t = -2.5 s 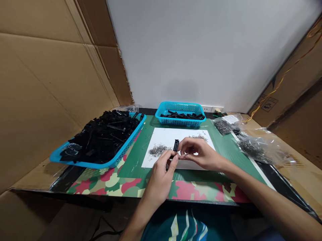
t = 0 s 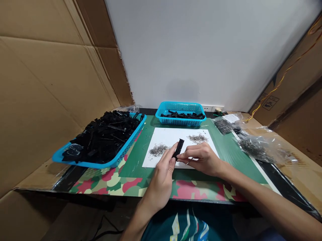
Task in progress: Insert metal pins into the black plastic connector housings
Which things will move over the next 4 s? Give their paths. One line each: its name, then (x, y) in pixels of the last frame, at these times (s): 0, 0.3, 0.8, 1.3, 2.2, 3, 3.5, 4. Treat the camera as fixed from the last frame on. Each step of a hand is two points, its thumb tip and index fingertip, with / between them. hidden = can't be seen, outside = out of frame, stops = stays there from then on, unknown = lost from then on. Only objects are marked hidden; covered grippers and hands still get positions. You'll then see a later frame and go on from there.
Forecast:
black plastic connector housing: (178, 149) (181, 152) (180, 158) (181, 157) (179, 160) (180, 150) (200, 113) hidden
left hand: (176, 157)/(179, 143) (175, 155)/(178, 142) (178, 159)/(178, 158) (178, 162)/(179, 163) (179, 162)/(181, 164) (172, 157)/(175, 152) (137, 142)/(141, 140) (122, 141)/(122, 136)
right hand: (181, 159)/(179, 163) (186, 154)/(180, 158) (185, 156)/(182, 157) (185, 147)/(177, 149) (178, 152)/(182, 152) (186, 147)/(186, 150) (195, 113)/(199, 117) (204, 122)/(201, 121)

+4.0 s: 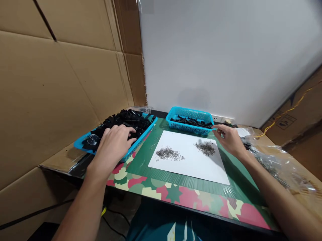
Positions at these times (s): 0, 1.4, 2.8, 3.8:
right hand: (215, 131)/(211, 129) (218, 141)/(220, 143) (209, 147)/(207, 149) (195, 155)/(194, 156)

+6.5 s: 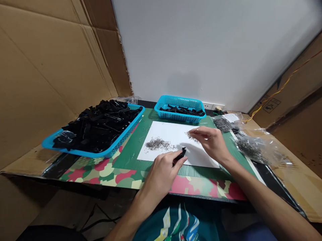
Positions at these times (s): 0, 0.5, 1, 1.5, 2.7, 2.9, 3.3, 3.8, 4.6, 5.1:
black plastic connector housing: (180, 156) (179, 155) (180, 155) (177, 153) (163, 144) (170, 146) (168, 148) (168, 144) (174, 146) (174, 146)
thin metal pin: hidden hidden hidden hidden hidden hidden hidden (182, 154) (181, 171) (181, 170)
left hand: (186, 157)/(187, 156) (183, 156)/(185, 158) (183, 157)/(186, 157) (181, 152)/(184, 149) (167, 147)/(169, 147) (169, 149)/(172, 154) (169, 149)/(169, 157) (164, 148)/(170, 148) (168, 156)/(175, 139) (168, 155)/(176, 139)
right hand: (191, 133)/(188, 136) (184, 137)/(188, 142) (184, 137)/(188, 142) (185, 137)/(187, 142) (178, 143)/(178, 145) (176, 148)/(174, 151) (173, 149)/(172, 151) (178, 151)/(178, 156) (178, 161)/(179, 167) (177, 158)/(177, 166)

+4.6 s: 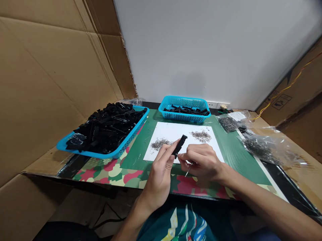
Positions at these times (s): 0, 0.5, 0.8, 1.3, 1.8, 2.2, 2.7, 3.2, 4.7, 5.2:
black plastic connector housing: (179, 146) (179, 146) (179, 147) (182, 148) (181, 155) (181, 157) (183, 159) (177, 149) (175, 145) (174, 146)
thin metal pin: (188, 171) (188, 170) (186, 163) (187, 158) (187, 154) hidden hidden hidden hidden hidden
left hand: (174, 155)/(181, 139) (174, 155)/(181, 139) (175, 153)/(182, 141) (174, 151)/(179, 143) (179, 158)/(179, 158) (180, 160)/(182, 159) (180, 162)/(184, 160) (180, 156)/(180, 151) (177, 156)/(178, 148) (176, 157)/(174, 157)
right hand: (184, 160)/(185, 166) (183, 158)/(183, 166) (182, 155)/(179, 161) (186, 150)/(181, 156) (186, 153)/(184, 157) (186, 149)/(183, 152) (185, 152)/(185, 155) (184, 147)/(185, 150) (182, 149)/(181, 152) (184, 153)/(181, 154)

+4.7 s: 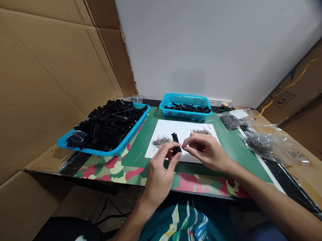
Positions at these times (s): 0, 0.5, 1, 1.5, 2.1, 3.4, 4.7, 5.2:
black plastic connector housing: (176, 143) (175, 144) (177, 145) (181, 147) (184, 148) (188, 152) (188, 155) (186, 157)
thin metal pin: hidden hidden hidden hidden hidden (203, 168) (193, 137) (189, 138)
left hand: (179, 153)/(180, 146) (177, 155)/(175, 155) (177, 155)/(176, 156) (178, 158)/(176, 161) (180, 159)/(179, 160) (181, 162)/(183, 167) (185, 160)/(189, 156) (186, 160)/(189, 157)
right hand: (184, 147)/(183, 150) (186, 151)/(183, 152) (186, 150)/(183, 154) (186, 155)/(185, 160) (188, 162)/(186, 159) (195, 167)/(195, 171) (188, 141)/(186, 141) (183, 148)/(186, 150)

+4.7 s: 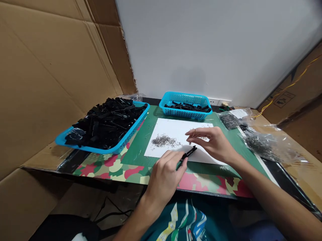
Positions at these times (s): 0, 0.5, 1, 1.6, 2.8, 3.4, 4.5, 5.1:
black plastic connector housing: (188, 154) (185, 156) (185, 156) (187, 146) hidden hidden hidden hidden
black plastic connector housing: hidden hidden hidden hidden hidden (77, 103) (177, 162) (175, 149)
thin metal pin: (193, 136) (189, 137) (190, 142) hidden hidden hidden hidden hidden
left hand: (184, 159)/(188, 155) (185, 159)/(188, 156) (185, 159)/(188, 158) (179, 153)/(181, 146) (116, 123)/(113, 124) (91, 101)/(99, 97) (180, 148)/(182, 146) (180, 148)/(180, 137)
right hand: (188, 140)/(186, 140) (182, 147)/(186, 149) (185, 148)/(187, 154) (195, 138)/(192, 141) (214, 121)/(214, 127) (210, 130)/(210, 132) (211, 128)/(211, 129) (200, 135)/(204, 139)

